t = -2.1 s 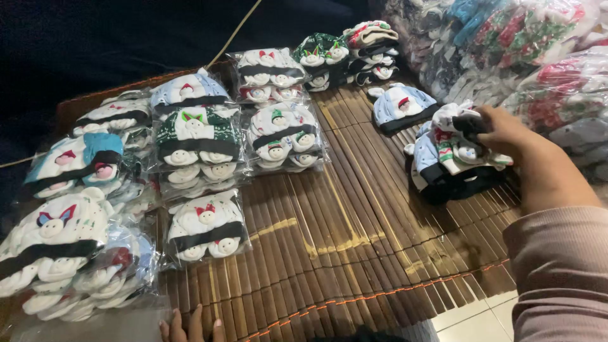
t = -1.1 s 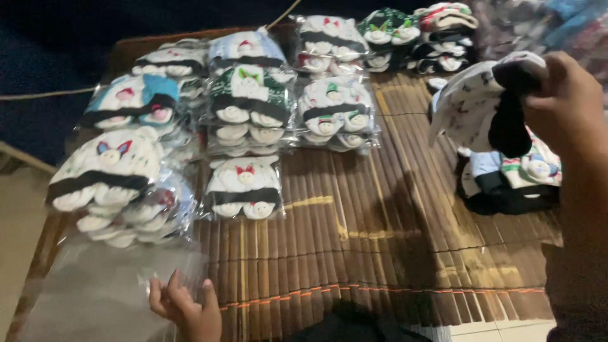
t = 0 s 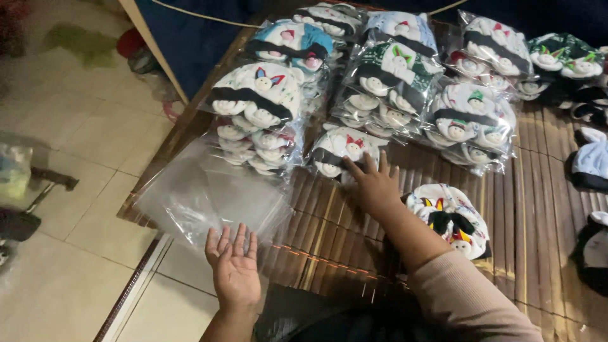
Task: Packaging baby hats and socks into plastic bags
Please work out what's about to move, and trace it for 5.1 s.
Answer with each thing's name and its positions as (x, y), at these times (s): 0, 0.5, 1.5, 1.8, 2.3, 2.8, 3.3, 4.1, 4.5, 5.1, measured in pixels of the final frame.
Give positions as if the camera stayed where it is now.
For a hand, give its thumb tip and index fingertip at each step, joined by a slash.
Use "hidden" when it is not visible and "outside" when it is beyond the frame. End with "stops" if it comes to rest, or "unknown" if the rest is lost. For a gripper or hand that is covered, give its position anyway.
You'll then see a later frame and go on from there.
white baby hat with yellow-eared bunny and black brim: (448, 219) (448, 219) (448, 219) (448, 219) (448, 219) (438, 226) (437, 218) (431, 219) stops
white baby sock with bunny face: (432, 219) (432, 219) (432, 219) (432, 219) (422, 229) (413, 230) (423, 211) (397, 232) (367, 198) (357, 209)
white baby sock with bunny face: (464, 238) (464, 238) (464, 246) (464, 248) (457, 245) (450, 248) (439, 233) (450, 241) (495, 260) (498, 272)
bagged white hat and sock set with red bow: (346, 153) (347, 152) (229, 226) (233, 223) stops
left hand: (228, 251)/(212, 228) (221, 260)/(210, 236) (188, 254)/(170, 233) (307, 227)/(305, 197) (400, 244)/(422, 230) (390, 240)/(400, 228) (405, 218)/(413, 205) (375, 241)/(389, 229) (352, 209)/(360, 194) (408, 231)/(411, 228)
right hand: (349, 187)/(346, 156) (371, 192)/(371, 179) (426, 230)/(428, 209) (453, 263)/(461, 231) (462, 260)/(454, 244) (449, 267)/(454, 249) (443, 257)/(441, 231) (443, 271)/(447, 242) (510, 259)/(506, 260) (507, 280)/(504, 267)

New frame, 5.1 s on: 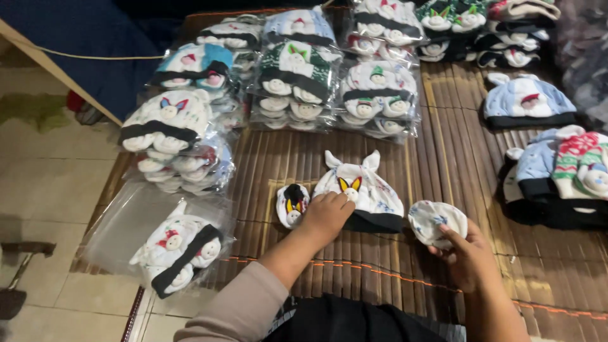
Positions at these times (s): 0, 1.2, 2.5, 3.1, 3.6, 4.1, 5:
white baby hat with yellow-eared bunny and black brim: (361, 198) (363, 189) (378, 190) (374, 192) (366, 192) stops
white baby sock with bunny face: (293, 205) (293, 205) (332, 193) (352, 205) (349, 217) (346, 226) (346, 226)
white baby sock with bunny face: (437, 223) (385, 211) hidden (387, 222) stops
left hand: (347, 210)/(348, 207) (361, 196)/(361, 199) (345, 230)/(349, 222) (340, 200)/(339, 193) (335, 198)/(335, 203) (333, 218)/(337, 212) (338, 214)/(337, 209)
right hand: (446, 229)/(443, 217) (381, 229)/(374, 212) (349, 195)/(346, 173) (357, 231)/(343, 210) (346, 232)/(339, 213) (397, 228)/(387, 214) (407, 222)/(408, 211)

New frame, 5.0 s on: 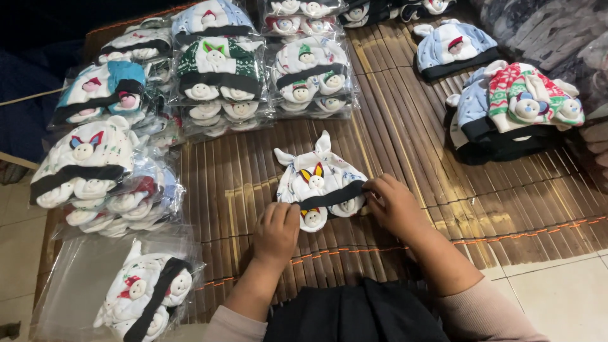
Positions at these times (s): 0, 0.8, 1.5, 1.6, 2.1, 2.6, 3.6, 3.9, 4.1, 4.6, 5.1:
white baby hat with yellow-eared bunny and black brim: (320, 181) (321, 182) (315, 180) (315, 180) (315, 180) (315, 180) (306, 173) (301, 176) (302, 178) (300, 182) (300, 183)
left hand: (300, 211)/(298, 206) (322, 228)/(301, 204) (314, 216)/(305, 196) (312, 198)/(304, 174) (319, 200)/(308, 171) (296, 199)/(272, 194) (311, 189)/(301, 180) (295, 197)/(289, 189) (236, 223)/(230, 213) (82, 302)/(62, 298) (45, 282)/(7, 275)
right hand: (368, 199)/(366, 189) (355, 220)/(347, 199) (338, 220)/(333, 190) (327, 202)/(322, 175) (323, 199)/(318, 172) (350, 187)/(371, 165) (317, 193)/(315, 172) (315, 208)/(301, 193) (313, 210)/(301, 190) (310, 214)/(297, 197) (309, 216)/(297, 198)

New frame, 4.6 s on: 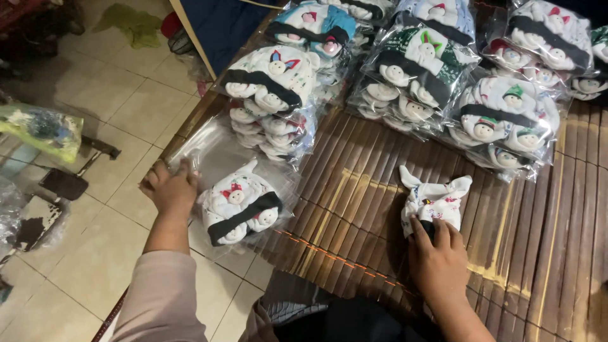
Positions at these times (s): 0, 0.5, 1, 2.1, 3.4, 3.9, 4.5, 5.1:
white baby hat with yellow-eared bunny and black brim: (432, 207) (432, 208) (434, 208) (434, 210) (521, 237) (524, 236) (517, 234) (558, 259)
bagged white hat and sock set with red bow: (238, 205) (238, 205) (238, 205) (251, 196) (261, 197) stops
clear plastic bag: (217, 166) (225, 165) (166, 96) (319, 235) (405, 215) (408, 212) (409, 213) (410, 196)
left hand: (194, 175)/(183, 162) (188, 145)/(171, 124) (130, 112)/(122, 106) (248, 204)/(248, 200) (386, 172)/(376, 150) (400, 274)/(411, 249) (402, 266)/(398, 256) (387, 234)/(408, 217)
right hand: (414, 240)/(415, 216) (413, 240)/(415, 217) (415, 239)/(415, 216) (412, 246)/(412, 219) (516, 262)/(529, 241) (516, 261)/(519, 236) (489, 261)/(520, 234) (527, 286)/(564, 259)

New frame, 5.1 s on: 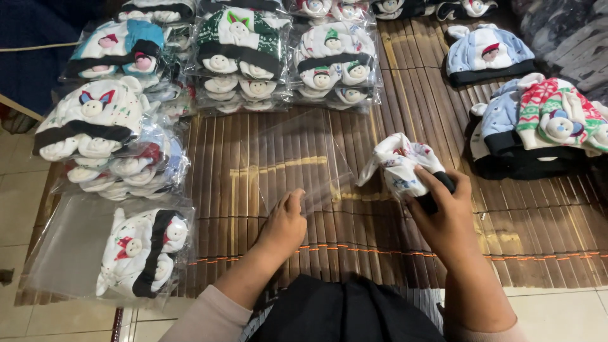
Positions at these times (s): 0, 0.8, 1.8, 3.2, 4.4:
white baby hat with yellow-eared bunny and black brim: (410, 169) (367, 227) (368, 207) (351, 199) (329, 188)
clear plastic bag: (302, 169) (306, 168) (303, 166) (293, 170) (320, 168)
left hand: (295, 215)/(303, 191) (320, 221)/(314, 180) (335, 199)/(331, 190) (344, 219)/(346, 210) (361, 232)/(363, 228)
right hand: (406, 200)/(416, 166) (383, 253)/(370, 222) (370, 230)/(385, 200) (362, 232)/(391, 209) (361, 228)/(371, 197)

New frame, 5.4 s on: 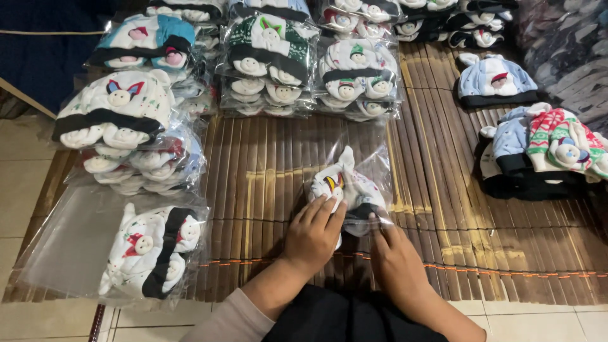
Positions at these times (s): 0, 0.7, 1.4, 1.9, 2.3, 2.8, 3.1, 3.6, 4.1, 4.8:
white baby hat with yellow-eared bunny and black brim: (347, 193) (350, 192) (344, 178) (340, 179) (343, 177) (356, 178) (349, 144) (348, 165) stops
white baby sock with bunny face: hidden hidden (329, 213) (325, 214) (328, 210) (335, 166) (330, 134) (329, 192) hidden hidden
white baby sock with bunny face: hidden hidden (357, 203) (358, 204) (363, 202) (384, 166) (369, 138) (362, 191) hidden hidden
clear plastic bag: (349, 185) (347, 184) (339, 170) (338, 171) (346, 174) (360, 164) (358, 132) (350, 190) (348, 197) (348, 197)
left hand: (338, 218)/(343, 200) (350, 225)/(362, 204) (328, 218)/(315, 186) (324, 225)/(296, 184) (314, 195)/(295, 179) (310, 123)/(299, 115) (309, 99)/(296, 89) (316, 237)/(322, 224) (338, 170)/(339, 143) (343, 178)/(334, 149)
right hand: (377, 249)/(371, 216) (342, 253)/(348, 232) (358, 255)/(353, 239) (378, 207)/(387, 198) (388, 200)/(397, 185) (445, 140)/(440, 130) (439, 110)/(435, 97) (396, 244)/(388, 213) (356, 176)/(356, 151) (350, 178)/(354, 151)

